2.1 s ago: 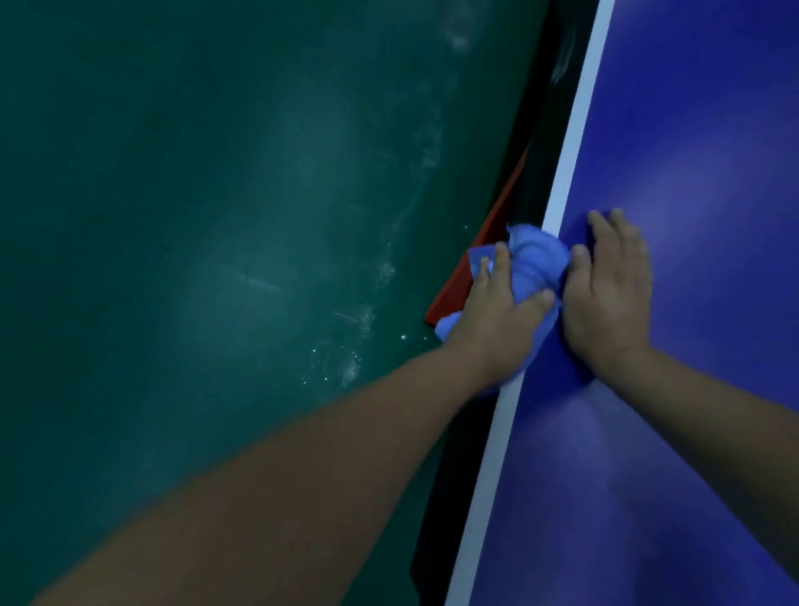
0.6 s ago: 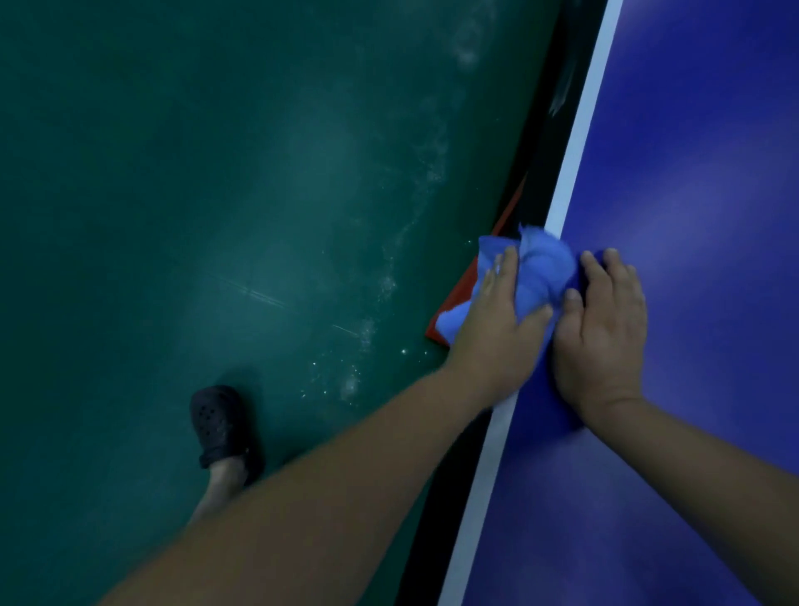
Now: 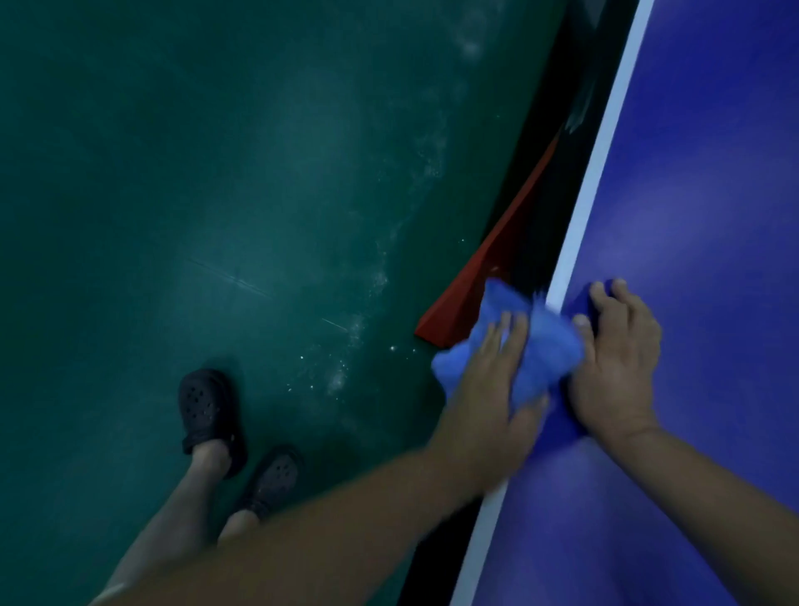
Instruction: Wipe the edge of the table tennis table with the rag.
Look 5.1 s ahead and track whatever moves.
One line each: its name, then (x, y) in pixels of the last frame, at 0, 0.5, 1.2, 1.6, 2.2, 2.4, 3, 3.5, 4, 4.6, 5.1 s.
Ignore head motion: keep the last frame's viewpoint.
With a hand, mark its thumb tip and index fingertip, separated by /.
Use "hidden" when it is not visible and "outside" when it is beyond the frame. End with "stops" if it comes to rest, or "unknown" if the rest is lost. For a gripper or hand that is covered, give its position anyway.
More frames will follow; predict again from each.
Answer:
blue rag: (519, 346) (565, 210) (538, 239) (519, 302) (448, 506) (485, 447) (484, 451) (503, 403) (512, 387) (552, 293) (573, 232)
left hand: (534, 391)/(508, 320) (582, 230)/(552, 186) (558, 224)/(541, 240) (542, 299)/(520, 294) (497, 547)/(461, 449) (516, 486)/(474, 394) (511, 483)/(470, 397) (551, 464)/(545, 385) (563, 465)/(563, 404) (595, 327)/(538, 262) (602, 235)/(556, 203)
right hand: (589, 318)/(596, 291) (613, 241)/(628, 214) (616, 242)/(629, 214) (617, 241)/(631, 212) (614, 241)/(629, 211) (606, 249)/(629, 221) (545, 414)/(559, 371) (633, 342)/(594, 341) (636, 231)/(626, 212) (633, 234)/(635, 211) (630, 236)/(632, 217)

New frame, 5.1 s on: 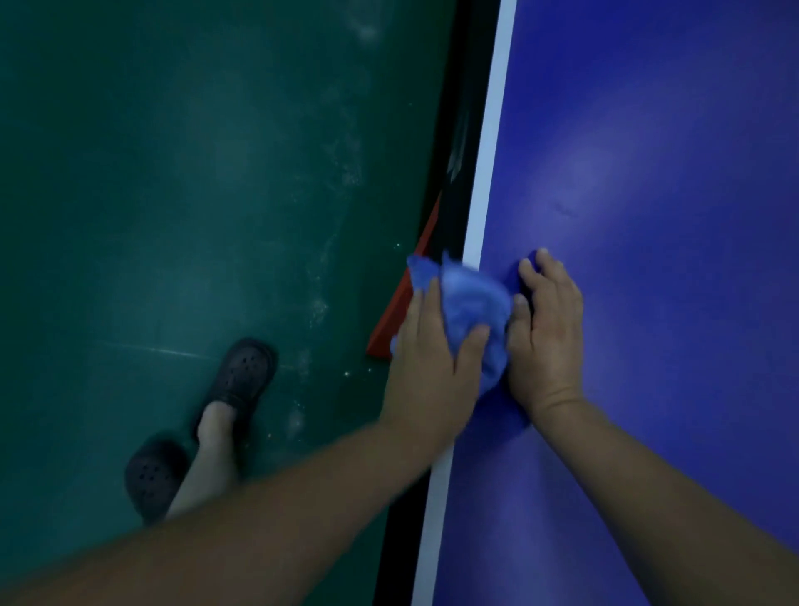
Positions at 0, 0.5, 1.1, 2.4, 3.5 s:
blue rag: (461, 312) (487, 136) (497, 65) (496, 50) outside
left hand: (486, 322)/(443, 273) (500, 124)/(456, 110) (504, 63)/(472, 37) (507, 50)/(473, 25) (526, 1)/outside
right hand: (524, 296)/(527, 265) (541, 108)/(540, 90) (545, 112)/(548, 89) (539, 109)/(542, 96) outside

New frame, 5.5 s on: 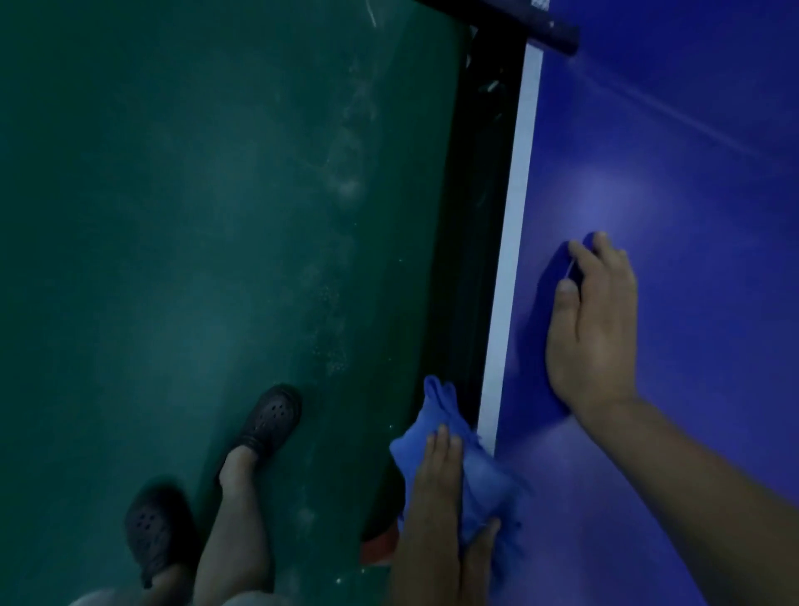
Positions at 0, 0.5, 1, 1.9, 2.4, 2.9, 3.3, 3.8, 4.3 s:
blue rag: hidden (499, 250) (512, 145) (487, 308) (490, 314) (509, 175) (507, 191) (484, 262) (494, 306)

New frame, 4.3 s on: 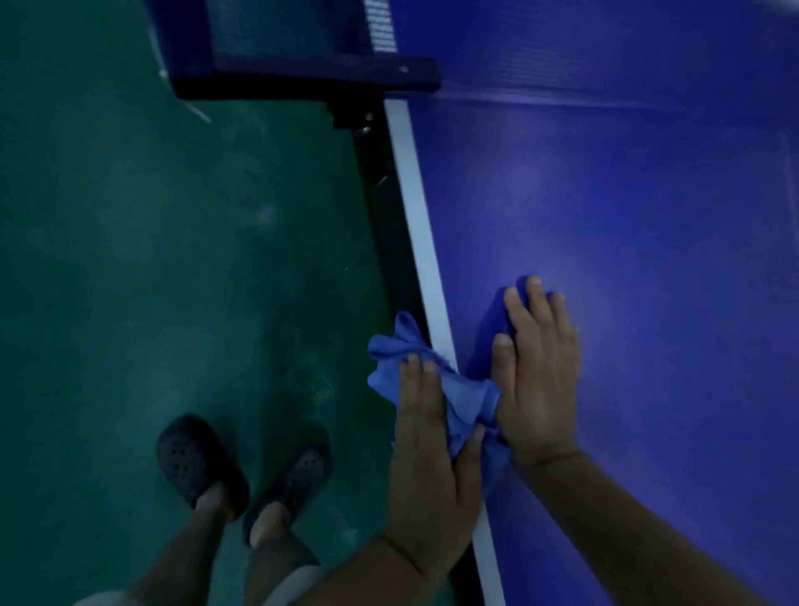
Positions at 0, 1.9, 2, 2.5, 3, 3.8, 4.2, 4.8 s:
blue rag: (443, 400) (703, 148) (726, 155) (694, 139) (598, 84) (479, 156) (460, 147) (448, 198)
left hand: (485, 422)/(431, 357) (655, 190)/(650, 164) (663, 188)/(660, 161) (592, 218)/(593, 196) (363, 148)/(384, 83) (376, 135)/(385, 71) (372, 121)/(382, 68) (378, 110)/(388, 76)
right hand: (509, 331)/(515, 289) (696, 132)/(695, 99) (701, 135)/(696, 126) (687, 104)/(689, 93) (579, 60)/(582, 45) (433, 140)/(456, 100) (413, 97)/(444, 104) (393, 195)/(416, 179)

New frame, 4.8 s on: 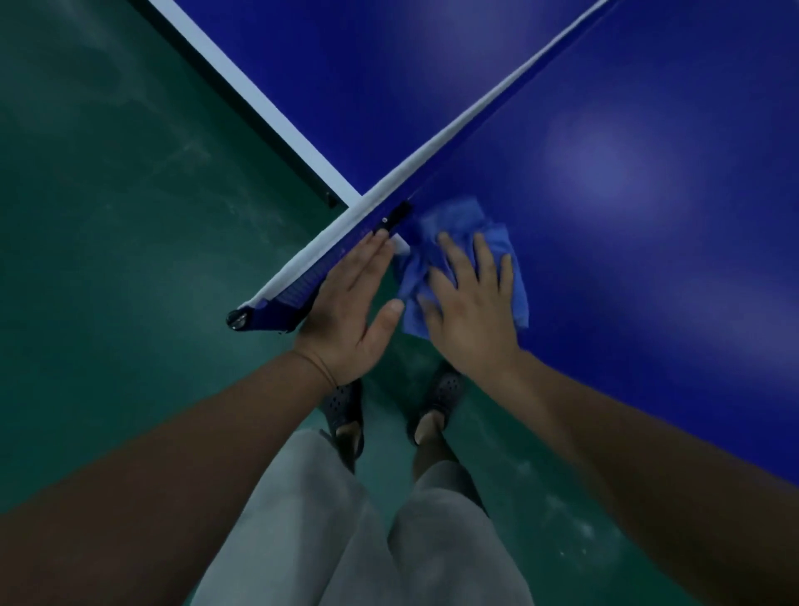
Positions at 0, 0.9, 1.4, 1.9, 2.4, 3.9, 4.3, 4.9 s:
blue rag: (462, 269) (529, 290) (614, 389) (707, 493) (746, 564) outside outside outside
left hand: (401, 290)/(385, 241) (398, 294)/(385, 241) (467, 321)/(475, 281) (547, 350)/(559, 300) (598, 426)/(615, 388) outside/(793, 573) outside outside
right hand: (427, 292)/(433, 266) (495, 284)/(509, 249) (589, 361)/(610, 345) (699, 460)/(722, 458) (733, 531)/(746, 521) outside outside/(788, 488) (770, 558)/(767, 519)

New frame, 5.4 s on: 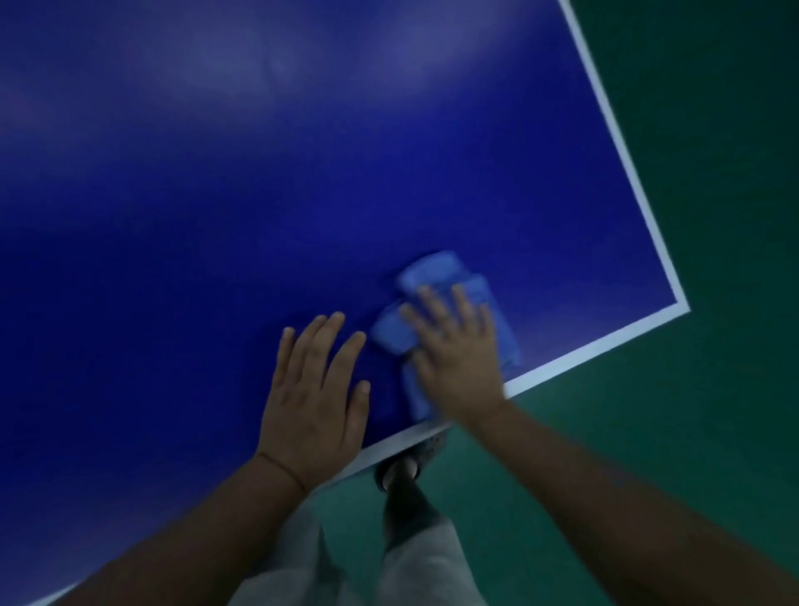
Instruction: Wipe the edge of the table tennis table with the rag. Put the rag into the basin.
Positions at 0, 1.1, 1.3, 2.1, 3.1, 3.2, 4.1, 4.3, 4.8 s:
blue rag: (446, 327) (617, 264) (638, 282) (664, 397) outside outside outside outside outside
left hand: (361, 375)/(352, 334) (532, 321)/(516, 288) (529, 323)/(512, 291) (604, 337)/(593, 304) outside outside outside outside outside
right hand: (413, 347)/(407, 305) (588, 259)/(593, 235) (619, 273)/(619, 253) (688, 381)/(676, 365) outside outside outside outside outside

